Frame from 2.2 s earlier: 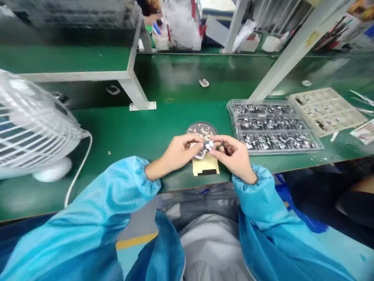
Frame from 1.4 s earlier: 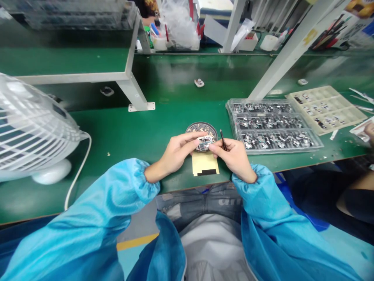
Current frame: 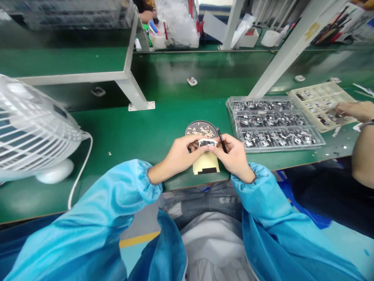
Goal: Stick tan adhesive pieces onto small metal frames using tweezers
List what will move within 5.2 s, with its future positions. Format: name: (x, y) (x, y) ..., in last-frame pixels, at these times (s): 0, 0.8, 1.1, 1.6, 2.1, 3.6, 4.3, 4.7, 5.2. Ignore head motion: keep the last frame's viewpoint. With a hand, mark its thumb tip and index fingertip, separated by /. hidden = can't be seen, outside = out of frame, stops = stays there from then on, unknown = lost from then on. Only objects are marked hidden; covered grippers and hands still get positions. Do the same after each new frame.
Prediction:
black tweezers: (221, 140) (222, 145) (215, 146) (210, 130) (248, 135) (228, 151) (220, 150) (219, 151) (232, 147)
small white and metal frame: (207, 144) (203, 144) (199, 144) (188, 123) hidden (160, 97) stops
small white and metal frame: (192, 80) (192, 80) (192, 80) (192, 80) (192, 80) (198, 143) (194, 146) (194, 146) (200, 150)
left hand: (209, 147)/(209, 141) (202, 145)/(208, 139) (202, 145)/(208, 139) (187, 126)/(188, 118) (183, 85)/(175, 79) (203, 149)/(202, 131) (198, 143)/(199, 138) (197, 144)/(199, 138) (201, 148)/(204, 143)
right hand: (206, 147)/(213, 145) (210, 146)/(210, 142) (208, 148)/(206, 144) (208, 132)/(206, 131) (240, 135)/(229, 139) (221, 154)/(223, 152) (206, 165)/(210, 156) (206, 165)/(210, 158) (223, 149)/(227, 146)

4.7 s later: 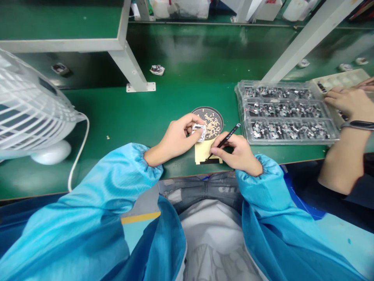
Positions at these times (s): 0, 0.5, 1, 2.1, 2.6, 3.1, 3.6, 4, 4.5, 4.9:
black tweezers: (224, 140) (240, 137) (238, 137) (237, 140) (237, 142) (278, 140) (268, 127) (275, 123) (223, 132) (223, 131)
small white and metal frame: (200, 132) (204, 138) (204, 138) (203, 136) (204, 135) (208, 129) (200, 131) (199, 130) (204, 129) (204, 129)
small black and silver component: hidden hidden hidden hidden hidden hidden hidden (262, 121) (210, 132) (206, 132)
left hand: (201, 132)/(203, 125) (205, 136)/(208, 132) (205, 137)/(209, 133) (206, 131)/(208, 127) (205, 128)/(209, 126) (207, 131)/(204, 121) (209, 129)/(205, 126) (202, 119)/(207, 124) (203, 125)/(207, 122) (200, 127)/(208, 120)
right hand: (209, 155)/(213, 148) (229, 138)/(234, 135) (221, 140)/(224, 137) (216, 145)/(220, 139) (216, 147)/(221, 142) (302, 132)/(271, 134) (257, 128)/(259, 122) (256, 126)/(265, 125) (208, 137)/(209, 136) (206, 139)/(210, 141)

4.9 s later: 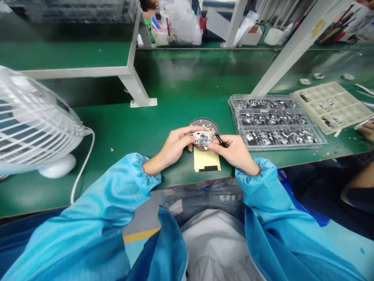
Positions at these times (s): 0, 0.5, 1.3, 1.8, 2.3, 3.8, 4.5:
black tweezers: (220, 140) (218, 139) (217, 138) (223, 139) (223, 136) (220, 133) (234, 143)
small white and metal frame: (202, 138) (204, 140) (205, 140) (207, 141) (205, 140) (201, 139) (185, 123)
left hand: (199, 137)/(205, 130) (206, 146)/(209, 131) (209, 147)/(210, 133) (208, 145)/(209, 136) (207, 143)/(207, 140) (197, 140)/(203, 135) (185, 123)/(188, 120)
right hand: (205, 147)/(209, 150) (206, 144)/(209, 148) (205, 145)/(214, 138) (206, 145)/(211, 143) (203, 144)/(209, 142) (213, 134)/(211, 131) (227, 143)/(221, 143)

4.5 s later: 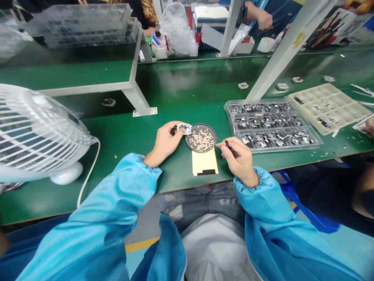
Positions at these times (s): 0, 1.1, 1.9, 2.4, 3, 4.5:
black tweezers: (229, 147) (235, 153) (232, 150) (220, 158) (219, 156) (222, 160)
small white and metal frame: (184, 129) hidden (153, 105) stops
small white and metal frame: (243, 85) (243, 85) (200, 124) (193, 167) stops
left hand: (183, 129)/(186, 126) (224, 95)/(224, 91) (200, 116)/(200, 117) (195, 166)/(202, 164) (193, 165)/(203, 162) (193, 165)/(203, 161)
right hand: (222, 147)/(217, 147) (231, 153)/(226, 156) (222, 154)/(220, 151) (211, 164)/(211, 162) (210, 161)/(209, 158) (214, 167)/(213, 164)

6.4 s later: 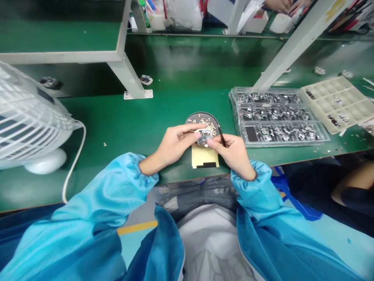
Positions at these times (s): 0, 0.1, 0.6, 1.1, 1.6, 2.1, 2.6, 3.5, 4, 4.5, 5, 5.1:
black tweezers: (222, 137) (222, 136) (225, 134) (225, 135) (224, 138) (227, 141) (216, 145) (248, 153) (247, 143) (246, 141) (233, 147) (228, 147)
small white and metal frame: (203, 136) (204, 136) (205, 136) (207, 140) (208, 140) (203, 140) (201, 141) (174, 94) (160, 76) stops
small white and metal frame: (288, 70) (288, 70) (288, 70) (288, 70) (288, 70) (288, 70) (288, 70) (288, 70) (288, 70) (273, 61) hidden (197, 142)
left hand: (203, 134)/(206, 127) (205, 137)/(208, 128) (206, 143)/(211, 129) (209, 145)/(211, 135) (208, 145)/(206, 143) (200, 143)/(206, 140) (199, 143)/(205, 142) (172, 92)/(173, 88) (224, 86)/(223, 82) (238, 83)/(236, 77) (193, 107)/(197, 108) (197, 125)/(197, 128)
right hand: (206, 142)/(207, 146) (206, 142)/(207, 144) (208, 140)/(211, 144) (205, 143)/(211, 138) (207, 144)/(213, 142) (212, 140)/(212, 137) (207, 144)/(206, 142) (251, 144)/(232, 153) (247, 138)/(234, 143) (238, 140)/(231, 140) (221, 150)/(220, 147) (215, 154)/(216, 150)

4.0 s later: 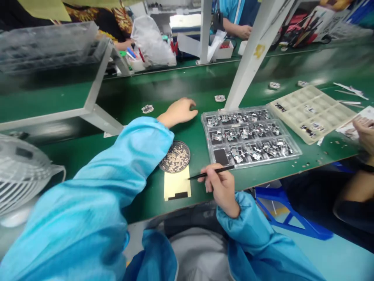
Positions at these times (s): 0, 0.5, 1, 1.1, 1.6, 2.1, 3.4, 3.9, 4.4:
black tweezers: (212, 172) (213, 169) (199, 178) (193, 178) (189, 180) (187, 183) (189, 185) (192, 188) (191, 188)
small white and metal frame: (220, 98) (211, 100) (145, 164) (137, 186) (157, 195) (160, 194) stops
left hand: (196, 112)/(196, 108) (211, 106)/(210, 101) (155, 145)/(164, 142) (159, 162)/(165, 161) (169, 186)/(177, 181) (170, 188)/(176, 182) (168, 191)/(176, 181) stops
right hand: (208, 168)/(201, 172) (201, 170)/(200, 168) (187, 182)/(188, 178) (180, 187)/(184, 181) (179, 188)/(182, 185) (180, 187)/(176, 185) (179, 193)/(176, 189) (181, 196)/(180, 193) (179, 195)/(177, 191)

